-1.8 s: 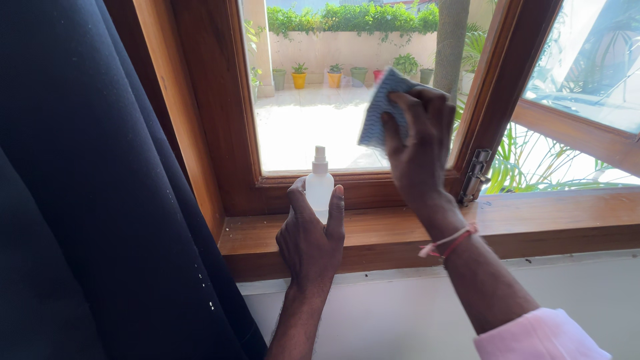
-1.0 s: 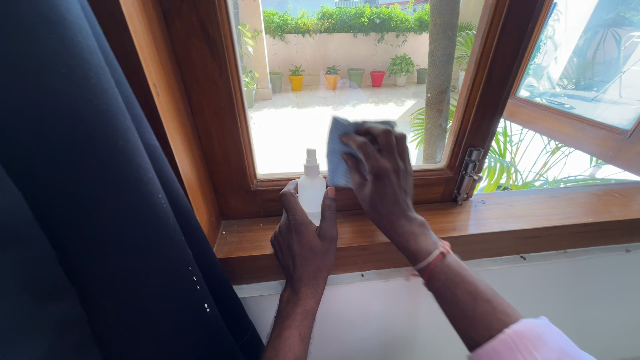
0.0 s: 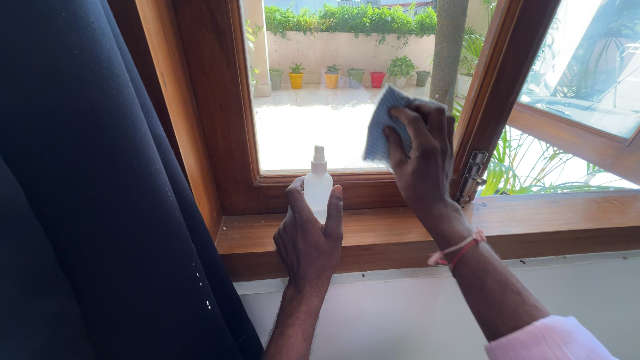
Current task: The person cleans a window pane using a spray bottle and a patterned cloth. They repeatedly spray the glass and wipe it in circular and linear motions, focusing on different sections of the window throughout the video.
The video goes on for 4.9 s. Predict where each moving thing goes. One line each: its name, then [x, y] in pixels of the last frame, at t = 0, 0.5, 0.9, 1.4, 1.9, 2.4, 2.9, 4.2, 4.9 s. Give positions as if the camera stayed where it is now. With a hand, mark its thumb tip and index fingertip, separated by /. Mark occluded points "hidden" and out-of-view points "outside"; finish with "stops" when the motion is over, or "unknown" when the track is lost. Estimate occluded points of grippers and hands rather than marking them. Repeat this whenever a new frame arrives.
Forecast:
white spray bottle: [318, 189] [319, 190] [318, 190] [318, 190] [319, 189] [317, 190] [315, 190] [261, 182] [259, 181]
blue patterned cloth: [396, 128] [369, 168] [346, 128] [380, 126] [383, 145] [352, 151] [342, 112] [318, 123] [297, 127]
left hand: [337, 191]/[307, 181] [338, 192]/[308, 181] [337, 192]/[307, 181] [337, 192]/[307, 182] [337, 191]/[307, 181] [335, 192]/[307, 182] [334, 192]/[305, 181] [281, 181]/[250, 174] [279, 182]/[248, 173]
right hand: [383, 130]/[393, 113] [357, 168]/[359, 151] [336, 131]/[339, 114] [369, 127]/[377, 109] [370, 146]/[378, 129] [340, 153]/[343, 137] [336, 116]/[340, 99] [310, 127]/[308, 109] [287, 131]/[285, 112]

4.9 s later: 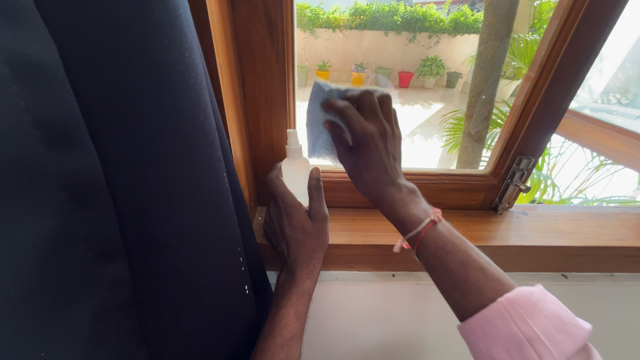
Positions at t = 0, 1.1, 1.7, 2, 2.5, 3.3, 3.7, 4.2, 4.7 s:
white spray bottle: [295, 173] [294, 171] [297, 173] [297, 174] [297, 173] [299, 174] [302, 175] [332, 176] [351, 178]
blue patterned cloth: [336, 121] [346, 152] [347, 158] [333, 125] [345, 144] [333, 129] [363, 141] [372, 154] [383, 155]
left hand: [316, 175]/[284, 164] [314, 173]/[284, 162] [317, 174]/[286, 164] [316, 174]/[287, 165] [315, 174]/[286, 165] [319, 175]/[287, 166] [321, 177]/[289, 166] [349, 178]/[322, 166] [369, 179]/[339, 169]
right hand: [326, 125]/[326, 106] [338, 155]/[335, 136] [336, 159]/[335, 142] [324, 128]/[323, 109] [335, 144]/[336, 128] [324, 132]/[325, 114] [354, 141]/[358, 124] [363, 152]/[366, 135] [372, 155]/[378, 139]

